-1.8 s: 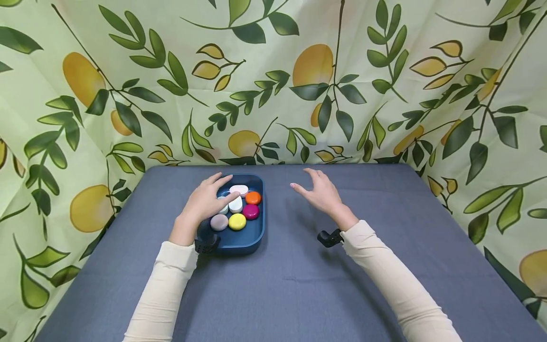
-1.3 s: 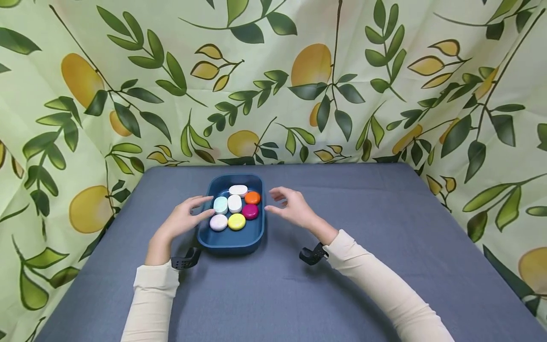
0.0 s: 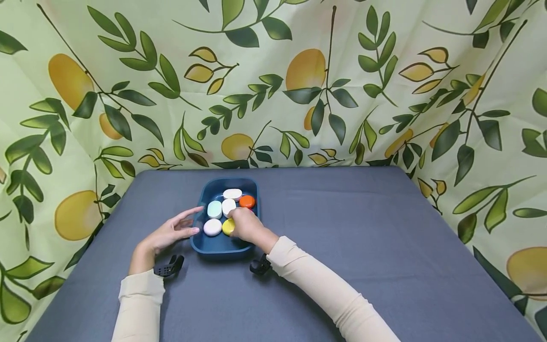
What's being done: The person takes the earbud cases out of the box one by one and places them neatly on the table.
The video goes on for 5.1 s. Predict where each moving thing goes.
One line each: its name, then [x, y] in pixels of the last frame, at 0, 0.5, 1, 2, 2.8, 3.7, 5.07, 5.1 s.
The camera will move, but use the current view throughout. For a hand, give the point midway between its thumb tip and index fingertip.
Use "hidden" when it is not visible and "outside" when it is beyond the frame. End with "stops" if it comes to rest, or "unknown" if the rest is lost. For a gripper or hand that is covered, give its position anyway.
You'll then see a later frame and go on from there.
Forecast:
round yellow earbud case: [228, 227] [228, 228] [230, 219] [276, 198] stops
right hand: [228, 229] [231, 231] [229, 222] [278, 197] [278, 195] [232, 202] [216, 230] [216, 230]

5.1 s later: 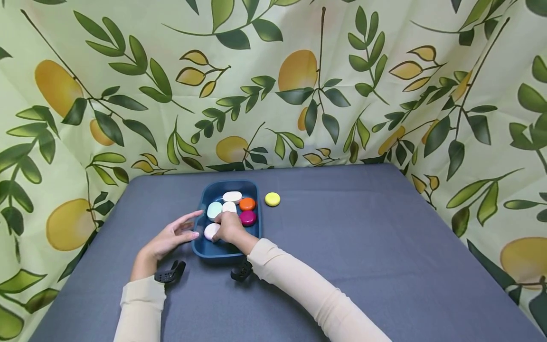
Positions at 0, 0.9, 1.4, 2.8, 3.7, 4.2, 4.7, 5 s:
round pale pink earbud case: [213, 232] [218, 217] [240, 202] [288, 197] stops
right hand: [212, 233] [218, 218] [241, 203] [291, 197] [292, 190] [268, 188] [243, 185] [235, 189]

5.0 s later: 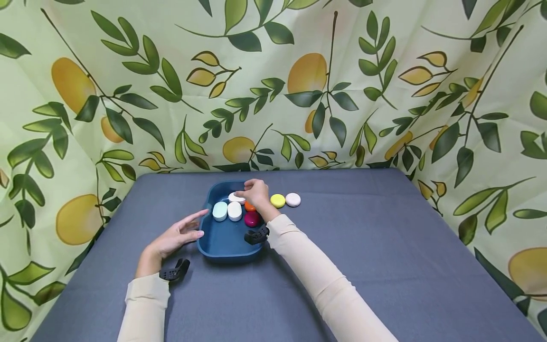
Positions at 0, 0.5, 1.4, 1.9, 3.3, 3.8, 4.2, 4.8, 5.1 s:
oval pinkish-white earbud case: [236, 198] [236, 197] [237, 200] [238, 200] [283, 190] [308, 194] stops
right hand: [241, 189] [241, 193] [242, 200] [240, 204] [288, 191] [313, 195] [318, 198] stops

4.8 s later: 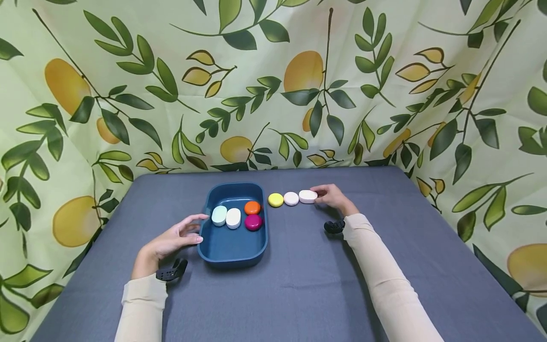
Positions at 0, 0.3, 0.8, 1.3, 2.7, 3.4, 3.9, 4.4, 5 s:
oval white earbud case: [233, 218] [233, 218] [233, 218] [233, 218] [233, 218] [231, 221] [230, 222] [228, 218] [244, 210]
right hand: [316, 197] [314, 197] [312, 190] [284, 188] [226, 210] [232, 220] [233, 224] [231, 220] [247, 212]

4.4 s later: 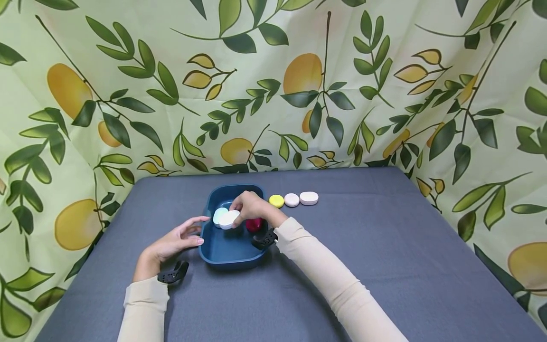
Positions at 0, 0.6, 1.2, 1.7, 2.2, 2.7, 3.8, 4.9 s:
oval white earbud case: [229, 219] [245, 212] [272, 203] [283, 209] [280, 214] stops
right hand: [232, 222] [248, 213] [276, 207] [287, 212] [283, 216] [283, 216] [259, 205] [219, 211]

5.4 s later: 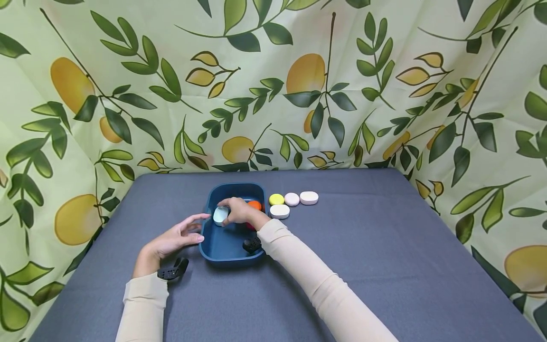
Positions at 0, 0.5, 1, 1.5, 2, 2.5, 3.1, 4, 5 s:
oval mint green earbud case: [220, 216] [221, 221] [222, 218] [229, 209] [244, 202] [268, 199] [294, 201] [301, 209] [298, 215]
right hand: [219, 216] [223, 221] [224, 218] [230, 211] [247, 204] [271, 201] [298, 203] [305, 210] [290, 205]

